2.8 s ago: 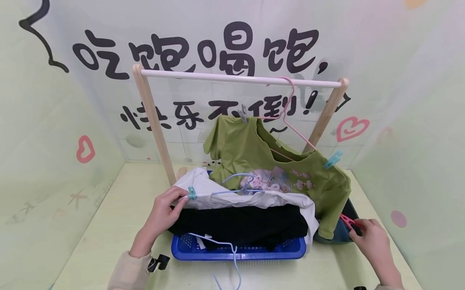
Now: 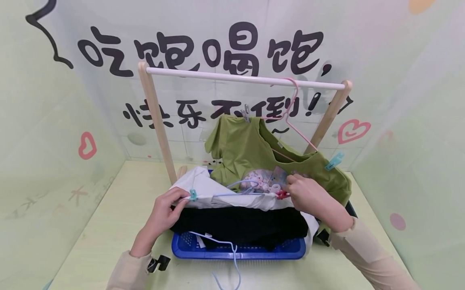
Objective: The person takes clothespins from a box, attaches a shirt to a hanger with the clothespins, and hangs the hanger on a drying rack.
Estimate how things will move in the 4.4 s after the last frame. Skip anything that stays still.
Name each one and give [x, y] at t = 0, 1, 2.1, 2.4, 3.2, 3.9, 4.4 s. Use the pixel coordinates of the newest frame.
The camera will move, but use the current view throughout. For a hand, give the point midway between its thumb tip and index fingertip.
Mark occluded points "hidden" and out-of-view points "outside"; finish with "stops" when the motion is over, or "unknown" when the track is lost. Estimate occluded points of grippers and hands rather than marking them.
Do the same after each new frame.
white T-shirt: [250, 201] [251, 201] [251, 192] [256, 183] [256, 168] stops
light blue hanger: [245, 193] [244, 192] [251, 160] [265, 140] [260, 108] [254, 116] [256, 116]
teal clothespin: [193, 194] [192, 194] [196, 160] [207, 137] [211, 105] [209, 114] [214, 110]
red clothespin: [283, 195] [280, 194] [299, 172] [313, 160] [306, 128] [297, 139] [297, 138]
left hand: [184, 199] [183, 199] [187, 168] [198, 144] [201, 112] [199, 121] [202, 118]
right hand: [283, 192] [276, 193] [300, 182] [312, 172] [308, 146] [300, 155] [319, 160]

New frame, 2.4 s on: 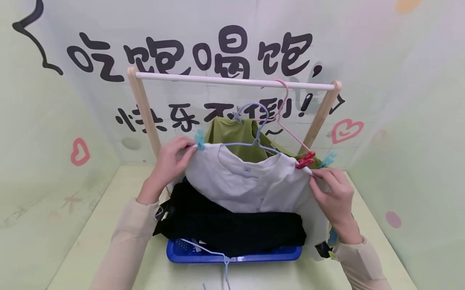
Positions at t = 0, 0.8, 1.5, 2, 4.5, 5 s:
white T-shirt: [248, 185] [249, 170] [245, 175] [247, 172] stops
light blue hanger: [257, 142] [252, 110] [247, 118] stops
teal clothespin: [200, 140] [203, 108] [201, 116] [207, 113] stops
red clothespin: [305, 160] [298, 129] [290, 140] stops
light blue hanger: [226, 257] [226, 257] [226, 257] [226, 257] [226, 255] [223, 219]
left hand: [189, 148] [192, 115] [191, 125] [195, 121] [160, 229] [159, 219]
right hand: [304, 173] [299, 147] [292, 156] [310, 161] unknown

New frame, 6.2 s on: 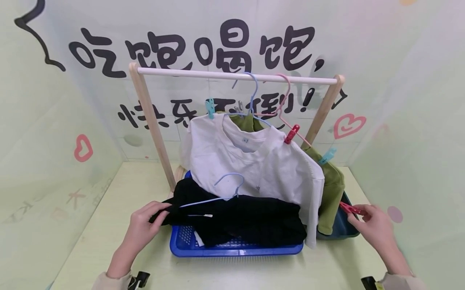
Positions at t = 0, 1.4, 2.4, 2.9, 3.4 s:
black T-shirt: [236, 220] [232, 222] [244, 214] [249, 214] [247, 217]
red clothespin: [349, 209] [201, 217] [179, 212] [170, 210] [175, 206]
left hand: [164, 207] [161, 212] [159, 214] [156, 212] [159, 210]
right hand: [344, 212] [202, 216] [166, 207] [165, 206] [192, 215]

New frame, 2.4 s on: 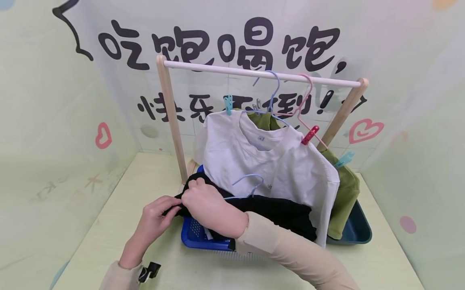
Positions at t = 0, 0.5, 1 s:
red clothespin: [196, 204] [187, 201] [190, 198]
right hand: [183, 198] [182, 197] [208, 208]

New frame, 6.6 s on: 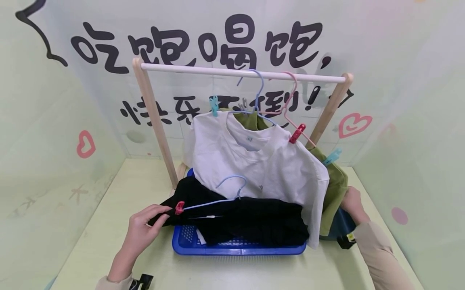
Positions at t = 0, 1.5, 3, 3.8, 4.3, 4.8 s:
black T-shirt: [238, 219] [239, 220] [238, 220] [238, 217] [238, 196] [235, 172]
light blue hanger: [238, 197] [238, 198] [238, 199] [237, 190] [247, 155] [245, 106]
red clothespin: [179, 208] [179, 209] [179, 211] [176, 196] [180, 157] [182, 109]
gray clothespin: hidden [308, 207] [270, 202] [274, 194] [287, 168] [287, 119]
left hand: [164, 212] [164, 212] [163, 215] [161, 201] [164, 163] [165, 117]
right hand: [334, 195] [301, 202] [265, 198] [275, 200] [289, 177] [290, 130]

